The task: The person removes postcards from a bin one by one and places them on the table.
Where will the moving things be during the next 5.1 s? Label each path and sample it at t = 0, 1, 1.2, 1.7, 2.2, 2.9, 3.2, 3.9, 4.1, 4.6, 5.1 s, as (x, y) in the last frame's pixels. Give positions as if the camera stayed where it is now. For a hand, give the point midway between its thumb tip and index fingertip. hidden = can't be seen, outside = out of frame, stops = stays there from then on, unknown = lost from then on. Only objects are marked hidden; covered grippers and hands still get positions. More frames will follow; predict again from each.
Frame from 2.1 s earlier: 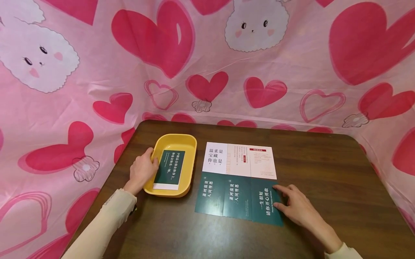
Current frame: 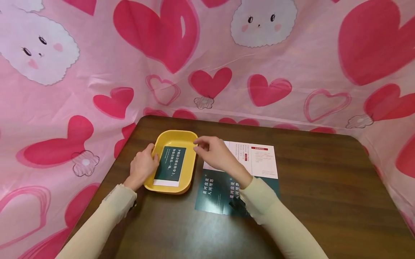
dark green postcard with two long lines of white text: (171, 164) (171, 164) (171, 164) (169, 164) (168, 169) (167, 169) (167, 169) (172, 159) (173, 153) (213, 154) (245, 162)

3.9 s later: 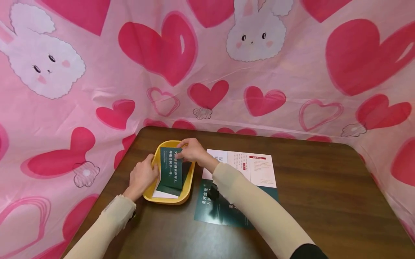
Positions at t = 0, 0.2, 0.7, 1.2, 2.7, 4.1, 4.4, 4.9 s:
dark green postcard with two long lines of white text: (171, 168) (172, 161) (211, 162) (243, 170) (289, 203) (298, 213) stops
right hand: (174, 153) (178, 145) (218, 146) (257, 159) (298, 194) (310, 205) stops

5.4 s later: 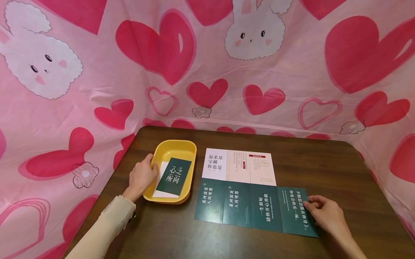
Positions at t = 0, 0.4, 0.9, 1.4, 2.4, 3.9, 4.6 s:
right hand: (310, 202) (310, 202) (309, 201) (311, 199) (265, 160) (176, 165) (174, 163)

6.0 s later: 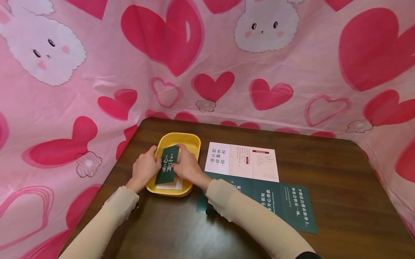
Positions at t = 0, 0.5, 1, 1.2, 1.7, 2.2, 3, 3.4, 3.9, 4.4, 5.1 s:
dark green postcard with four large characters 心之所向: (168, 165) (175, 158) (206, 139) (224, 136) (259, 142) (280, 152) (293, 164) (293, 166) stops
right hand: (172, 156) (182, 153) (217, 139) (234, 137) (272, 142) (295, 154) (308, 163) (308, 165) (306, 167) stops

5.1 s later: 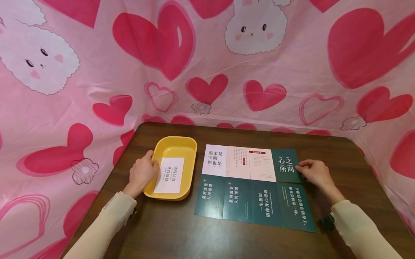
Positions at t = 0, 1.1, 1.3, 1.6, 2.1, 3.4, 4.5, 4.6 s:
right hand: (301, 168) (301, 167) (302, 168) (302, 167) (303, 165) (213, 134) (167, 162) (166, 162)

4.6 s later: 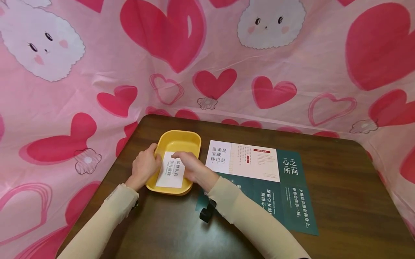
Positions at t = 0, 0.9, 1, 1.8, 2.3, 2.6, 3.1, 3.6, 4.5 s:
white postcard with two lines of black text: (171, 170) (169, 167) (168, 166) (168, 166) (169, 165) (168, 165) (169, 164) (169, 164) (172, 161)
right hand: (170, 157) (176, 154) (176, 154) (174, 159) (176, 158) (174, 161) (173, 164) (173, 163) (177, 162)

